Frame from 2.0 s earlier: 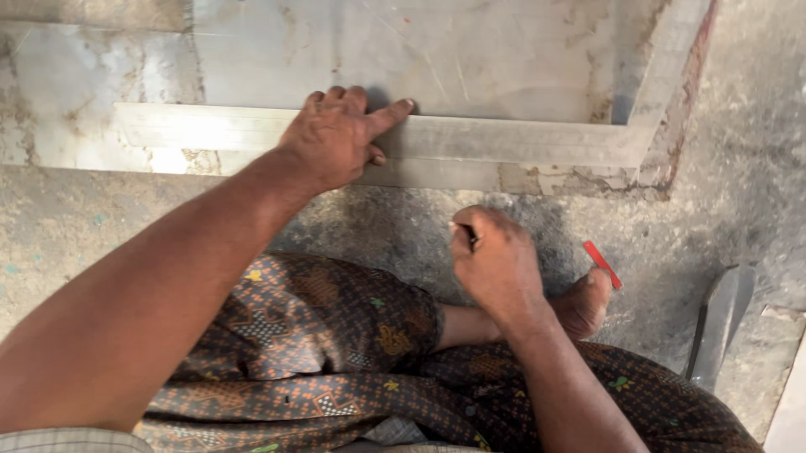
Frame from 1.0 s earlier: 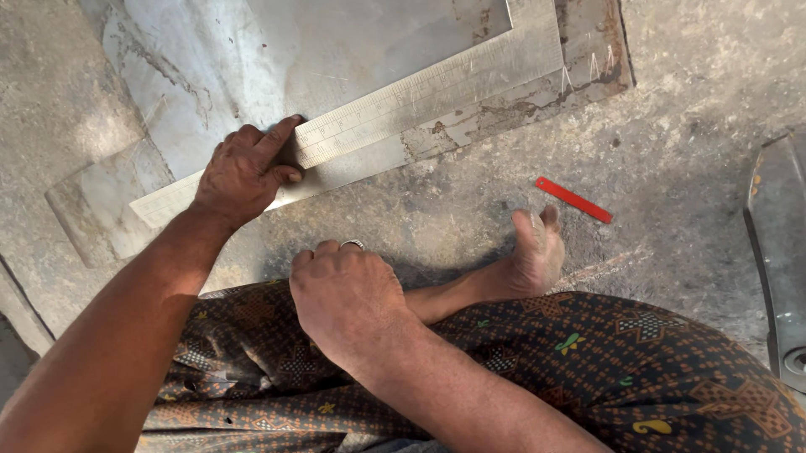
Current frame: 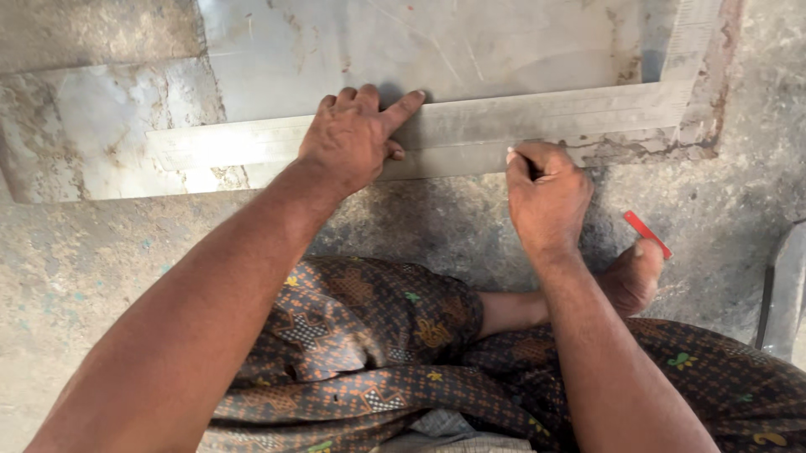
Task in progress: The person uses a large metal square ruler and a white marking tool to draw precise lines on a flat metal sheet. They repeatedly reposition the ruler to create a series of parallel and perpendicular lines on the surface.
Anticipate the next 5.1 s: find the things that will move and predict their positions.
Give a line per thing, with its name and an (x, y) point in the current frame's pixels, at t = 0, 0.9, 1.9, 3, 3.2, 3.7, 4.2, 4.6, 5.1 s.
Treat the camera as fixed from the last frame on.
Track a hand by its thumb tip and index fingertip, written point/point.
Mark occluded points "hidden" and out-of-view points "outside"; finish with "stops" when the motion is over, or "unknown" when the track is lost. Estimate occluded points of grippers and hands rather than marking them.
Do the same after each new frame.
large L-shaped metal square ruler: (510, 118) (490, 117) (482, 117) (360, 123) (365, 129) stops
small white marking chalk: (510, 151) (502, 145) (498, 144) (539, 80) (536, 85) (531, 91) (539, 88) (537, 88) (531, 90)
left hand: (404, 152)/(419, 94) (402, 150)/(419, 92) (401, 150)/(417, 89) (307, 159)/(308, 91) (312, 165)/(318, 100) (313, 164)/(324, 103) (310, 167)/(319, 104) (311, 168)/(312, 112) (311, 169)/(318, 105)
right hand: (515, 155)/(519, 152) (505, 151)/(510, 151) (507, 150)/(505, 145) (542, 83)/(539, 78) (538, 91)/(537, 85) (533, 94)/(532, 87) (541, 91)/(543, 84) (540, 92)/(541, 86) (534, 93)/(534, 86)

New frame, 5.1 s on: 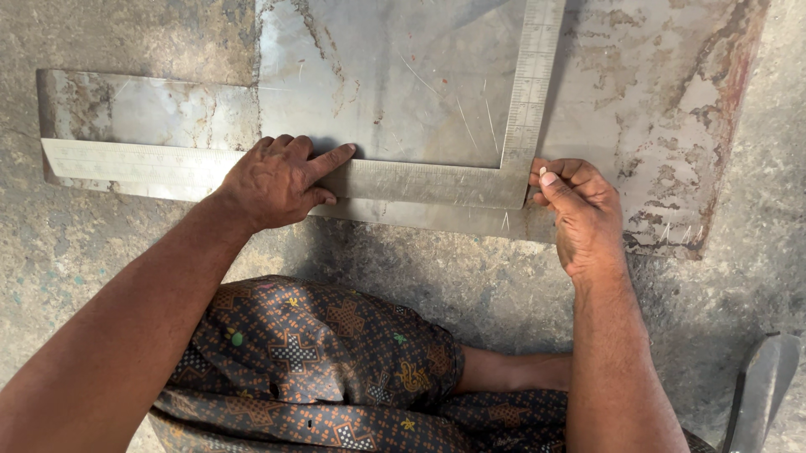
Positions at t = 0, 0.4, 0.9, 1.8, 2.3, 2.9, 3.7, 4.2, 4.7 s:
small white marking chalk: (543, 171) (552, 169) (550, 171) (491, 216) (488, 214) (485, 214) (482, 214) stops
right hand: (545, 175)/(545, 168) (553, 173)/(557, 169) (552, 175)/(554, 171) (496, 223)/(495, 216) (492, 220)/(497, 213) (492, 232)/(489, 234) (487, 220)/(488, 215) (486, 224)/(486, 218) (482, 219)/(486, 212)

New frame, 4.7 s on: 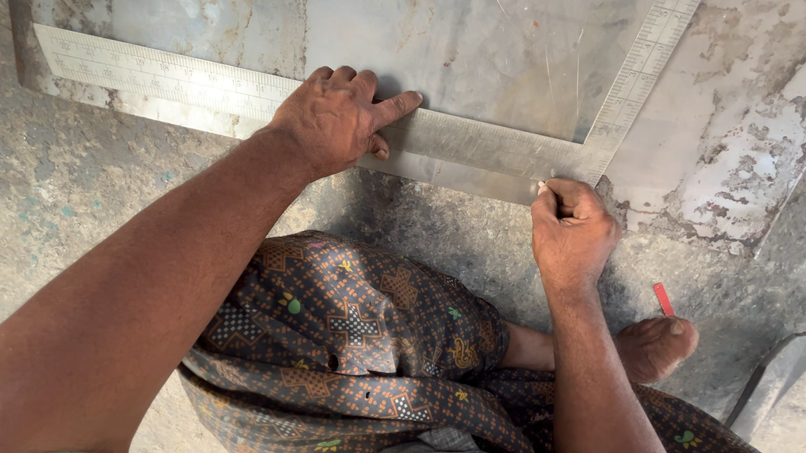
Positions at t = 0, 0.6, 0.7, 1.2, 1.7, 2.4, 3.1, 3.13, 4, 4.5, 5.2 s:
small white marking chalk: (542, 186) (541, 209) (540, 212) (539, 186) (534, 183) (531, 183) (528, 184) (530, 184) (611, 152) (601, 153) (595, 155)
left hand: (386, 156)/(416, 98) (385, 156)/(417, 95) (384, 155)/(419, 96) (386, 155)/(418, 95) (385, 154)/(419, 93) (388, 152)/(419, 94) (386, 153)/(417, 94) (386, 153)/(418, 94) (379, 154)/(402, 92) (370, 154)/(392, 92) (366, 156)/(389, 93)
right hand: (546, 193)/(551, 185) (540, 233)/(537, 230) (552, 222)/(548, 217) (547, 190)/(548, 185) (541, 190)/(543, 182) (534, 230)/(530, 226) (536, 187)/(536, 185) (538, 199)/(536, 197) (613, 159)/(617, 154) (603, 159)/(607, 153) (598, 160)/(603, 153)

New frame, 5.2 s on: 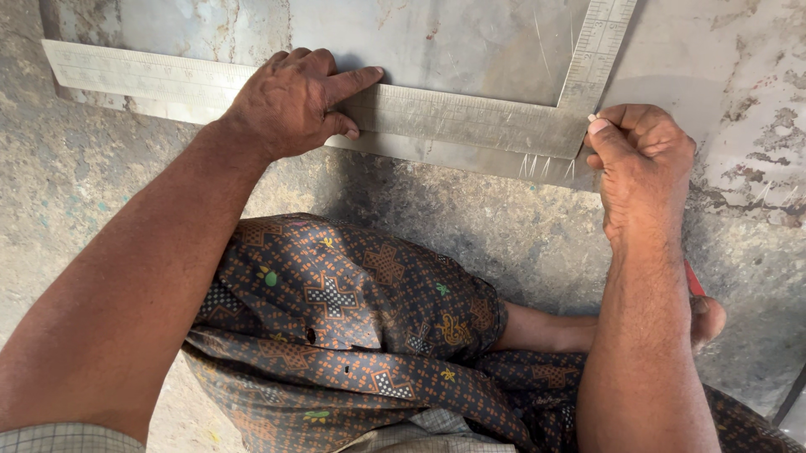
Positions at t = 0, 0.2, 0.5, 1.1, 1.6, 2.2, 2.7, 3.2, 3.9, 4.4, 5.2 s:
large L-shaped metal square ruler: (426, 113) (424, 113) (422, 112) (420, 111) (412, 108) (407, 107) (405, 108) (407, 107) (331, 92) stops
small white marking chalk: (592, 118) (590, 118) (588, 119) (591, 131) (500, 152) (496, 150) (498, 152) (503, 130) (510, 95) (505, 96) (321, 127)
left hand: (356, 137)/(374, 72) (355, 136)/(373, 71) (353, 134)/(373, 71) (353, 133)/(373, 73) (352, 130)/(372, 67) (350, 127)/(374, 66) (352, 128)/(372, 65) (350, 124)/(373, 65) (289, 108)/(297, 51) (284, 117)/(301, 59) (293, 113)/(308, 54)
right hand: (595, 124)/(601, 116) (593, 124)/(597, 117) (589, 126)/(593, 119) (601, 137)/(604, 132) (505, 158)/(508, 153) (504, 154)/(501, 148) (508, 158)/(508, 151) (524, 193)/(521, 191) (513, 100)/(518, 93) (510, 97)/(514, 91) (327, 132)/(328, 118)

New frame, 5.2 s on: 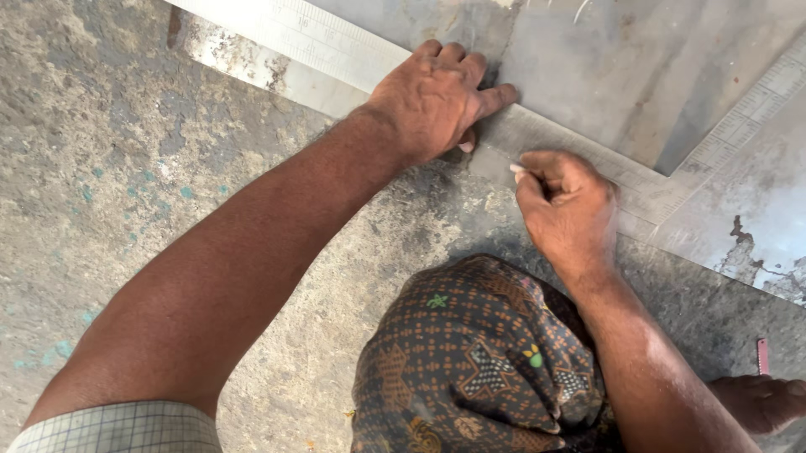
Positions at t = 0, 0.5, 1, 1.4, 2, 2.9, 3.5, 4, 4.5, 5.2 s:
large L-shaped metal square ruler: (529, 136) (528, 136) (538, 143) (540, 146) (518, 137) (508, 130) (505, 128) stops
small white marking chalk: (516, 169) hidden hidden hidden (556, 185) (510, 165) (501, 196) (512, 165) (511, 164) (489, 156)
left hand: (470, 142)/(511, 87) (473, 138)/(506, 86) (473, 148)/(515, 94) (379, 97)/(384, 41) (365, 95)/(356, 49) (359, 59)/(360, 45) (358, 63)/(362, 35) (356, 63)/(368, 35) (356, 69)/(371, 31) (351, 72)/(371, 34)
right hand: (525, 176)/(526, 161) (633, 161)/(625, 150) (584, 192)/(620, 151) (596, 189)/(618, 161) (560, 189)/(555, 163) (519, 171)/(518, 163) (511, 199)/(510, 193) (526, 171)/(522, 162) (524, 170)/(520, 164) (503, 162)/(501, 154)

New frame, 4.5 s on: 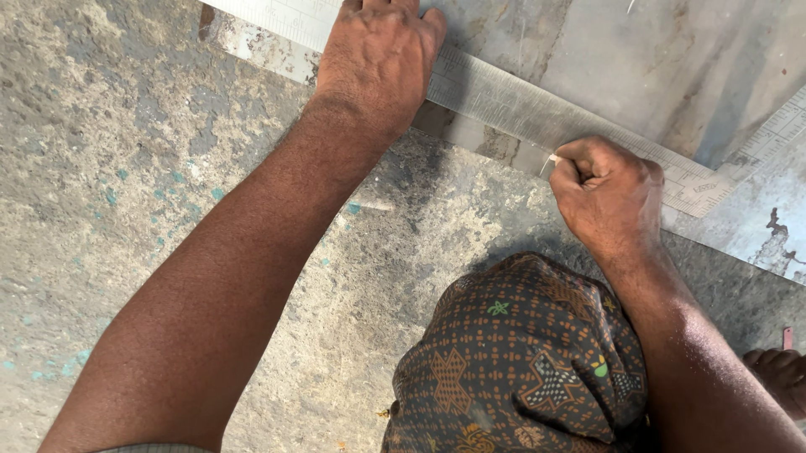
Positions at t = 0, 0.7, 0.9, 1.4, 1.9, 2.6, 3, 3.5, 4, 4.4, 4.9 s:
large L-shaped metal square ruler: (547, 120) (548, 119) (548, 117) (548, 118) (562, 128) (577, 139) (570, 130) (571, 130) (560, 162) (406, 321) outside
small white marking chalk: (554, 159) (533, 150) (532, 148) (532, 149) (545, 226) (566, 194) (548, 148) (536, 150) (583, 249) outside hidden
left hand: (397, 62)/(415, 21) (392, 65)/(414, 24) (396, 66)/(420, 15) (395, 65)/(409, 22) (396, 61)/(404, 31) (410, 91)/(402, 41) (406, 84)/(400, 42) (399, 52)/(404, 37) (406, 86)/(411, 64) (252, 328)/(246, 290) outside
right hand: (568, 165)/(564, 159) (548, 157)/(546, 149) (546, 154)/(544, 147) (544, 154)/(538, 146) (555, 230)/(553, 224) (574, 199)/(569, 187) (552, 155)/(553, 144) (543, 157)/(544, 152) (592, 258)/(590, 246) outside outside

